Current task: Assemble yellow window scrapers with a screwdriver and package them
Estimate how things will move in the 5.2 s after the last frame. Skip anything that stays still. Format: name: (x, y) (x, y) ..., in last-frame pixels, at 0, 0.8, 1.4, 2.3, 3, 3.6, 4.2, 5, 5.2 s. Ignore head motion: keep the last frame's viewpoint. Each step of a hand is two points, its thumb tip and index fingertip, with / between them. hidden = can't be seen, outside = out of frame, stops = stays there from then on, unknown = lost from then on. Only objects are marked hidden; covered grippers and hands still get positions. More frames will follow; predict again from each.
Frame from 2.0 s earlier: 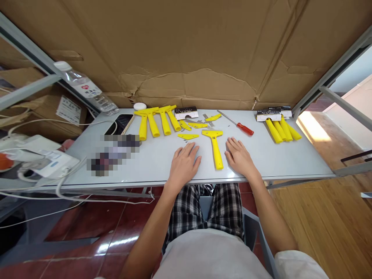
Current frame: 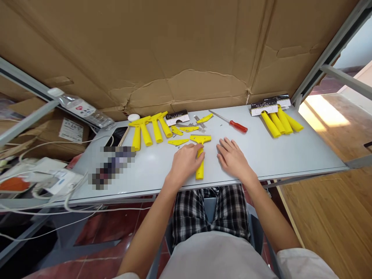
yellow window scraper: (201, 155) (203, 146) (201, 140) (183, 136) (184, 141) stops
left hand: (202, 152)/(202, 147) (205, 147)/(201, 137) (200, 143)/(199, 136) (194, 130)/(186, 134) (195, 138)/(187, 144) (197, 139)/(188, 146) (196, 140)/(188, 146) (196, 137)/(186, 143) (195, 135)/(186, 141)
right hand: (219, 154)/(216, 147) (219, 154)/(216, 146) (219, 154)/(216, 147) (210, 113)/(212, 113) (200, 125)/(200, 125) (201, 129)/(201, 129) (202, 129)/(201, 129) (224, 121)/(219, 121) (225, 126)/(219, 128)

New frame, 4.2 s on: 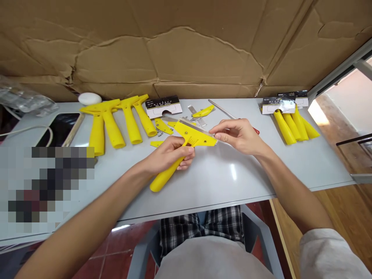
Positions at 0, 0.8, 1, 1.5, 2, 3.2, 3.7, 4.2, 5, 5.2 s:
red-handled screwdriver: (238, 121) (238, 121) (238, 121) (238, 121) (238, 121) (238, 121) (238, 121) (239, 122) (258, 109) (256, 108)
left hand: (201, 153)/(186, 158) (200, 148)/(183, 154) (199, 143)/(184, 149) (203, 147)/(187, 150) (207, 150)/(191, 154) (206, 148)/(193, 152) (206, 149)/(191, 154) (201, 144)/(189, 149) (194, 131)/(180, 139) (194, 133)/(180, 141)
right hand: (212, 137)/(207, 133) (233, 120)/(225, 119) (232, 125)/(223, 126) (212, 134)/(212, 136) (206, 140)/(210, 143) (206, 138)/(207, 140) (206, 138)/(208, 141) (235, 116)/(236, 117) (273, 104)/(293, 96) (272, 103)/(292, 98)

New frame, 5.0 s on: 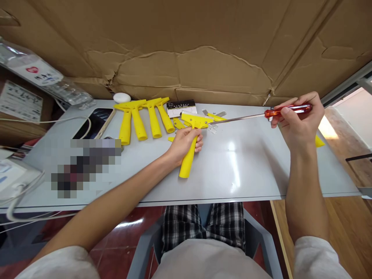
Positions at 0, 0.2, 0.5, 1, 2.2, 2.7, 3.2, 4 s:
red-handled screwdriver: (266, 114) (265, 113) (263, 114) (263, 114) hidden hidden hidden (245, 104)

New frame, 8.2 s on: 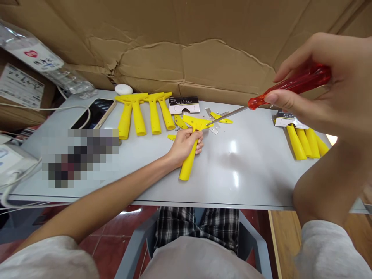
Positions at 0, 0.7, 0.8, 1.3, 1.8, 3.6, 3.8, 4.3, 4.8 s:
right hand: (261, 98)/(280, 85) (268, 106)/(269, 89) (267, 103)/(269, 89) (267, 109)/(276, 80) (272, 105)/(275, 68) (267, 105)/(275, 89) (265, 102)/(276, 86) (267, 95)/(274, 96) (262, 104)/(270, 98)

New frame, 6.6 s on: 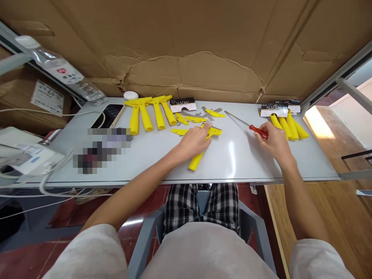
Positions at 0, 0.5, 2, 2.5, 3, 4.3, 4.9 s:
red-handled screwdriver: (251, 127) (247, 128) (253, 120) stops

